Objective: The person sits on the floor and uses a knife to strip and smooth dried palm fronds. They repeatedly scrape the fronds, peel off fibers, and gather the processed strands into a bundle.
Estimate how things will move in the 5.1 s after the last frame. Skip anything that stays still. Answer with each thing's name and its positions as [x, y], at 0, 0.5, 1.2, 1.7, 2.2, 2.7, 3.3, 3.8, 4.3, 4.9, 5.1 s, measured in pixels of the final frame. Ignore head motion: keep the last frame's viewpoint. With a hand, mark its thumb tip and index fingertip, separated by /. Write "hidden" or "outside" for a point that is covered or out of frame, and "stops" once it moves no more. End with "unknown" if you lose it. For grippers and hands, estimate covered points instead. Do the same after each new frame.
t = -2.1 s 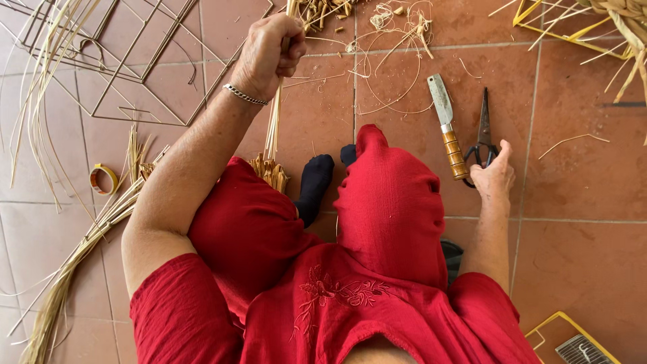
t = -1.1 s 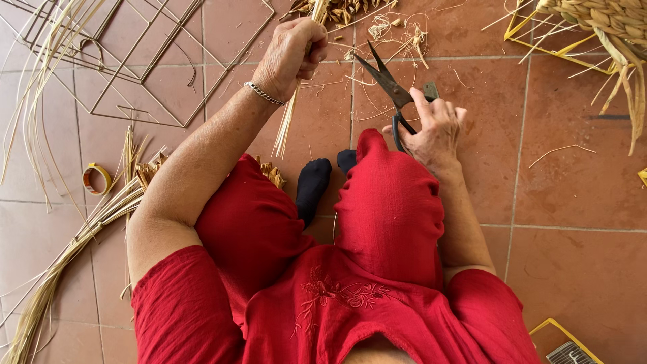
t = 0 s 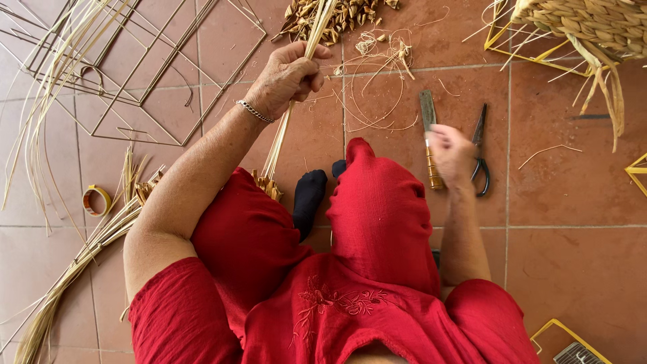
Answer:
bundle of pale palm strands: [303, 69] [321, 70] [333, 68] [332, 79] [335, 89] [338, 87] [317, 69] [320, 80] [333, 82] [341, 86] [341, 88]
left hand: [313, 63]/[325, 57] [329, 73]/[329, 68] [320, 70]/[328, 70] [323, 83]/[318, 86] [322, 96]/[323, 88] [321, 97]/[326, 87] [308, 73]/[311, 73] [317, 81]/[315, 88] [320, 86]/[324, 88] [307, 76]/[307, 78] [318, 85]/[314, 69]
right hand: [429, 135]/[434, 126] [384, 83]/[374, 67] [364, 79]/[359, 72] [328, 91]/[333, 82] [318, 74]/[322, 77] [314, 73]/[320, 76] [315, 103]/[313, 89] [305, 95]/[316, 91] [324, 87]/[324, 77] [333, 89]/[333, 83] [333, 90]/[332, 83]

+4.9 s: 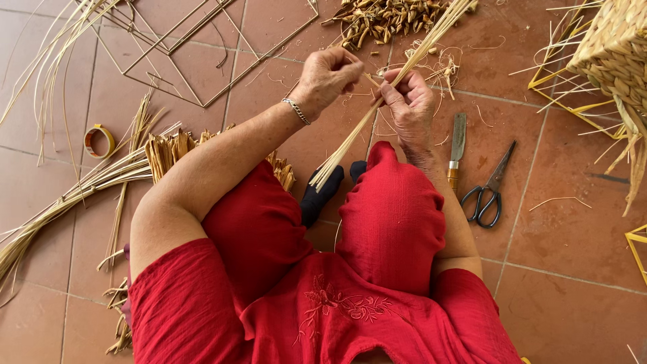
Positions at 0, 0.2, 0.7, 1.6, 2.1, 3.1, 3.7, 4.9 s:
bundle of pale palm strands: [394, 83] [393, 84] [403, 74] [398, 86] [394, 85] [388, 86] [385, 84] [375, 71]
left hand: [361, 63]/[360, 65] [373, 76]/[377, 59] [369, 86]/[366, 79] [370, 99]/[368, 97] [366, 89]/[360, 87] [364, 80]/[355, 84] [356, 77]/[350, 84] [379, 101]/[406, 92]

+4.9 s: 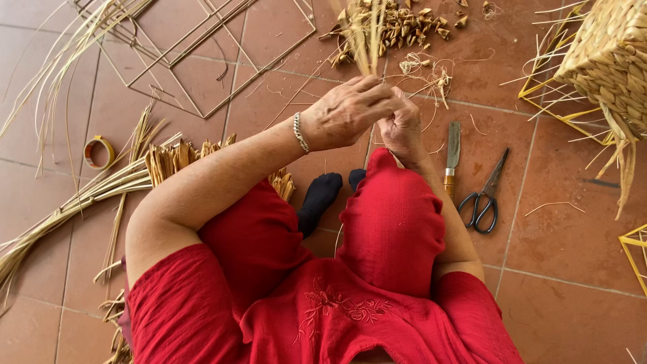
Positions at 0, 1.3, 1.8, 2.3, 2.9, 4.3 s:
bundle of pale palm strands: [372, 86] hidden hidden hidden [165, 3] outside
right hand: [375, 104]/[374, 96] [387, 85]/[384, 78] [373, 97]/[371, 89] [375, 102]/[373, 95] [395, 101]/[394, 94] [505, 79]/[529, 45]

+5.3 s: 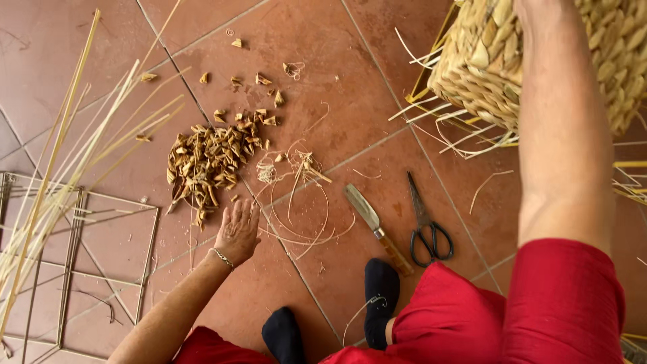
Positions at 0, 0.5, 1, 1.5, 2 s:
beige wire basket frame: hidden outside [370, 44] [367, 158] [294, 300]
left hand: [260, 242]/[255, 207] [261, 259]/[258, 217] [264, 237]/[262, 210] [223, 300]/[233, 257] outside

